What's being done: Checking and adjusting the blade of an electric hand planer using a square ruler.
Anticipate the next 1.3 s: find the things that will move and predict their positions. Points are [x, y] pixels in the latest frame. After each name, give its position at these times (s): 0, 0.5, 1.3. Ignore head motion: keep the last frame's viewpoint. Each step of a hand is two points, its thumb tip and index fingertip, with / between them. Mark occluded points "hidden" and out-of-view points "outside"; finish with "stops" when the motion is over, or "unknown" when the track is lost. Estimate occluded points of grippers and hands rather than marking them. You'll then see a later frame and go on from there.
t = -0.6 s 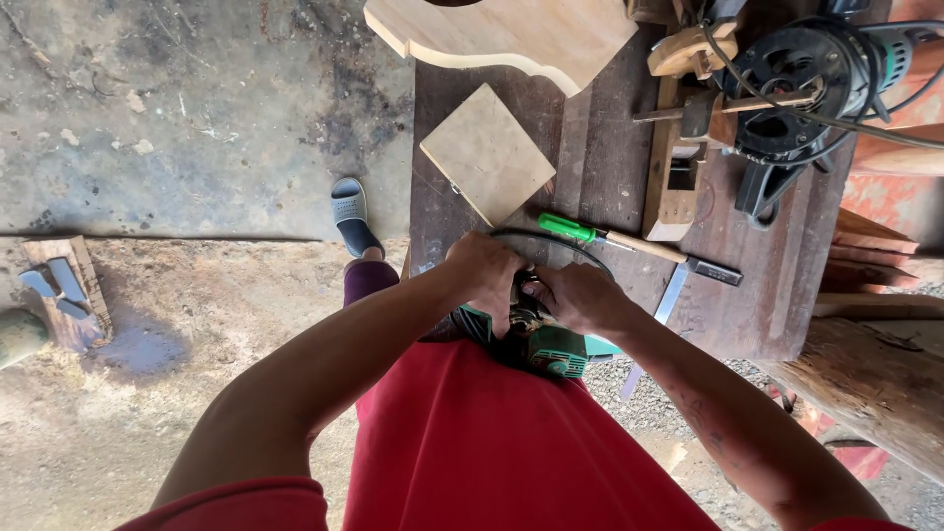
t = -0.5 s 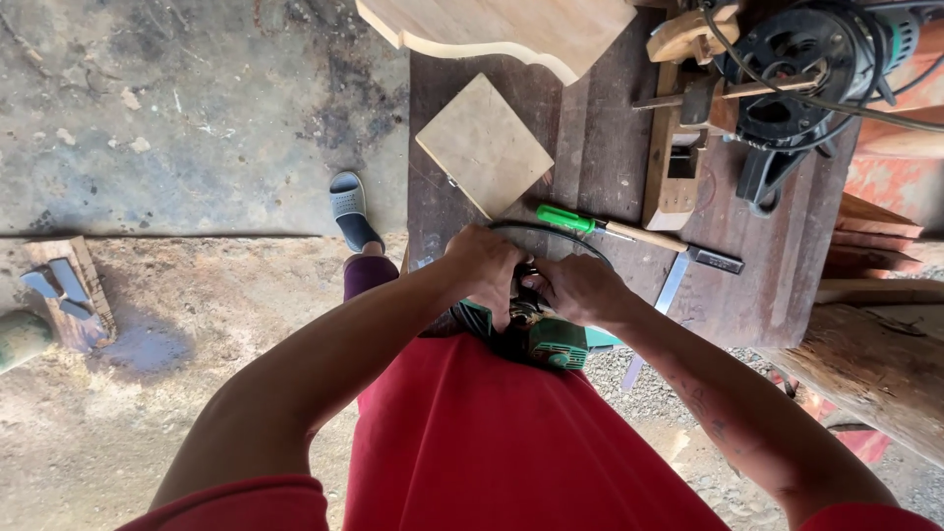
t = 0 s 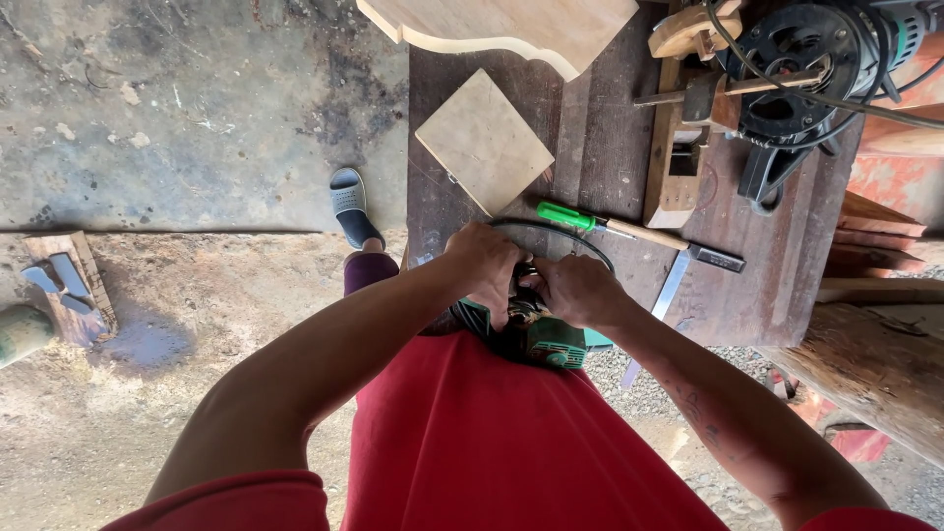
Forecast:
green electric hand planer: [531, 322] [542, 316] [522, 263]
small metal socket wrench: [528, 270] [583, 232] [627, 138]
left hand: [492, 328]/[516, 264] [495, 331]/[525, 249] [477, 235]/[453, 203]
right hand: [531, 286]/[538, 273] [562, 241]/[574, 245] [571, 276]/[579, 236]

